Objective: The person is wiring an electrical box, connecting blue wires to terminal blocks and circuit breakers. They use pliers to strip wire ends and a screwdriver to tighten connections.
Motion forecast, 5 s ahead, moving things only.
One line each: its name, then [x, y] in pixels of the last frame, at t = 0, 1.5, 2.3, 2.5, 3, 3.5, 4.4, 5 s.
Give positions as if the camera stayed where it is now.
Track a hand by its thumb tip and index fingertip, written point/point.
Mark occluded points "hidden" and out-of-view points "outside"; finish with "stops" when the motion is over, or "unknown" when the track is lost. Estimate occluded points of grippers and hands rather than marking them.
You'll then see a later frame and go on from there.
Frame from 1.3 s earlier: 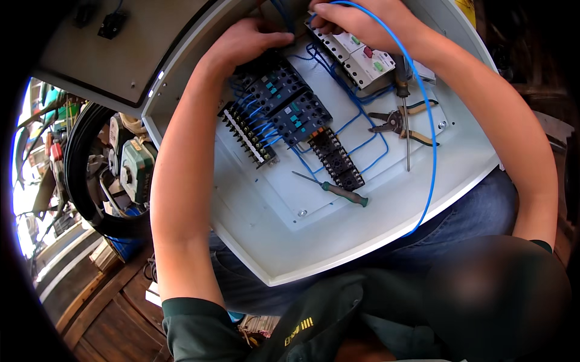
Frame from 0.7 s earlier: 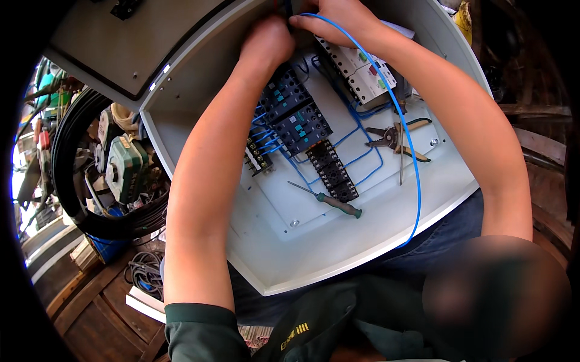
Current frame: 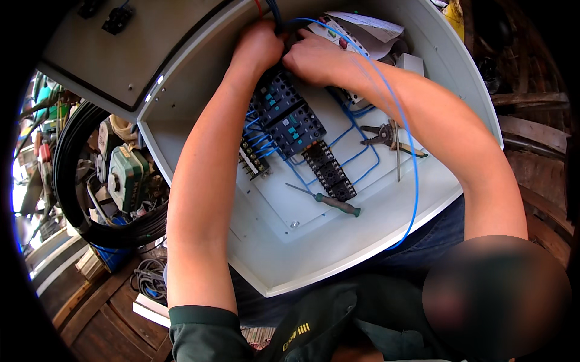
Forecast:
long blue wire: [399, 109] [392, 124] [409, 116] [413, 104] [403, 88] [397, 104] [353, 138] [393, 135]
bundle of blue and red wires: [273, 13] [271, 19] [272, 20] [271, 16] [275, 6] [264, 13] [240, 9] [250, 9]
left hand: [286, 36]/[276, 32] [281, 42]/[272, 38] [282, 33]/[270, 37] [284, 34]/[273, 37] [286, 35]/[278, 34] [278, 38]/[270, 38] [269, 35]/[252, 38] [261, 45]/[255, 41]
right hand: [299, 69]/[301, 72] [293, 71]/[295, 71] [308, 50]/[324, 41] [319, 52]/[337, 43] [342, 42]/[335, 20] outside [303, 57]/[295, 58] [291, 66]/[286, 65]

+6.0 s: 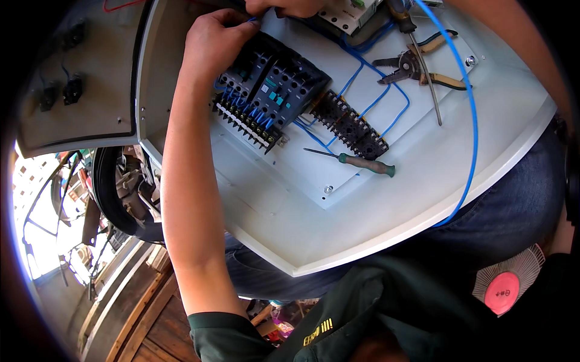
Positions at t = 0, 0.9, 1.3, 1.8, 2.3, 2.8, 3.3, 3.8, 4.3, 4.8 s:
long blue wire: [467, 77] [495, 49] [439, 57] [414, 59] [433, 55] [358, 73] [385, 46] [410, 35] [416, 45] [423, 49]
left hand: [256, 25]/[246, 23] [288, 11]/[281, 2] [282, 6]/[276, 0] [276, 19]/[276, 15] [261, 22]/[258, 19] [234, 12]/[225, 15] [251, 1]/[242, 1] [249, 1]/[238, 1] [239, 4]/[233, 3] [235, 3]/outside
right hand: [293, 7]/[296, 2] outside outside outside outside outside outside [282, 17]/[278, 18] [277, 22]/[278, 24] outside

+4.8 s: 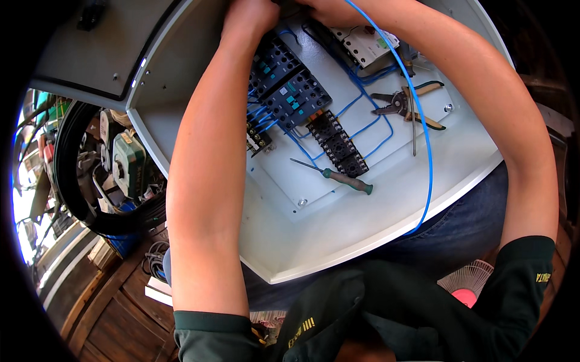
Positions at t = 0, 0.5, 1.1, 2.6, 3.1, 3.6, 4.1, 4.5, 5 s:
long blue wire: [412, 91] [409, 97] [410, 98] [409, 106] [411, 109] [409, 95] [403, 98] [403, 98] [411, 94]
left hand: [264, 4]/outside [263, 3]/[255, 3] [269, 2]/[255, 0] outside stops
right hand: [312, 6]/[308, 1] [301, 37]/[308, 35] [293, 31]/[292, 32] [297, 22]/[293, 21] [295, 24]/[290, 23] [290, 21]/[289, 28] [298, 27]/[298, 28] [304, 28]/[303, 29] [284, 32]/[290, 34]

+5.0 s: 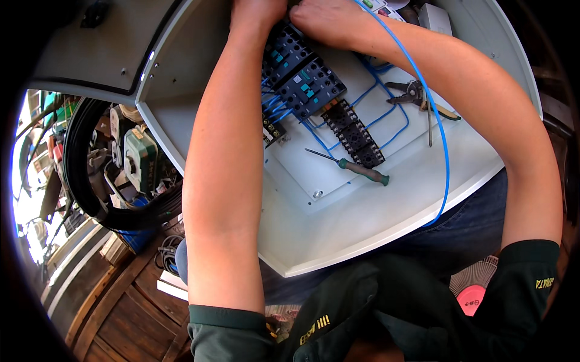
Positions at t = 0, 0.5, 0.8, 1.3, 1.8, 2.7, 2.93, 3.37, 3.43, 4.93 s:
long blue wire: [423, 83] [417, 90] [397, 89] [400, 86] [396, 82] [402, 58] [404, 53] hidden outside [297, 46]
right hand: [293, 23]/[299, 26] [314, 11]/[322, 12] [324, 17]/[325, 10] [303, 24]/[308, 24] [306, 24]/[306, 25] [359, 15]/[357, 9] [391, 30]/[382, 41] unknown

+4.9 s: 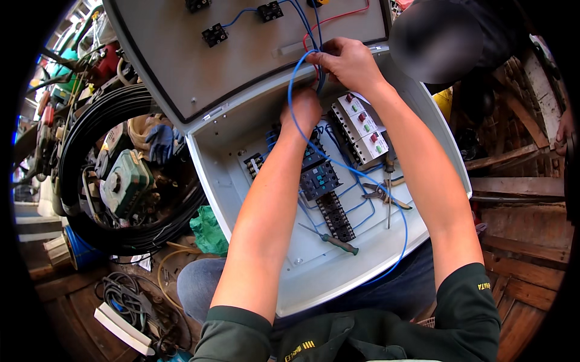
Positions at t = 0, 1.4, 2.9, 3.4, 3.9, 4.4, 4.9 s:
long blue wire: [313, 145] [281, 152] [286, 144] [310, 128] [286, 135] [289, 131] [278, 147]
bundle of blue and red wires: [318, 63] [305, 31] [309, 32] [301, 32] stops
left hand: [316, 102]/[313, 96] [257, 19]/[254, 25] outside [285, 4]/[270, 6] outside [280, 9]/[272, 6] [251, 13]/[256, 4]
right hand: [309, 55]/[325, 61] [292, 32]/[298, 41] [292, 32]/[295, 42] [285, 35]/[291, 45] [288, 34]/[292, 43] stops

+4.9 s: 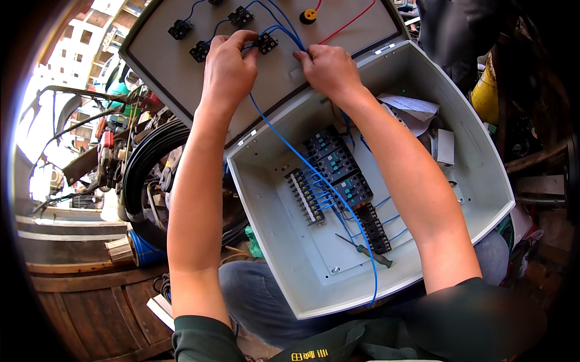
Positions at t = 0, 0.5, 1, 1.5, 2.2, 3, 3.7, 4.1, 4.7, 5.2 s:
long blue wire: [306, 163] [299, 164] [301, 162] [303, 160] [307, 162] [335, 215] [321, 212] [319, 200] [320, 196] [336, 199]
wire stripper pliers with tan handles: hidden hidden hidden hidden hidden [424, 199] [458, 183] [494, 148] [373, 174] [350, 176]
bundle of blue and red wires: [304, 50] [304, 50] [305, 50] [304, 50] [307, 50] [321, 96] stops
left hand: [253, 47]/[255, 36] [246, 46]/[258, 33] [243, 49]/[255, 32] [245, 51]/[255, 32] [246, 51]/[253, 30] [261, 154]/[255, 129] [276, 147]/[276, 128] [276, 145]/[276, 130] [296, 160]/[289, 139] [320, 179]/[302, 134]
right hand: [296, 53]/[309, 61] [298, 55]/[310, 64] [298, 53]/[312, 62] [298, 53]/[311, 62] [298, 52]/[310, 60] [443, 216]/[448, 201] [480, 192]/[489, 190] [504, 206]/[487, 206] [382, 212]/[374, 155] [367, 210]/[358, 154]

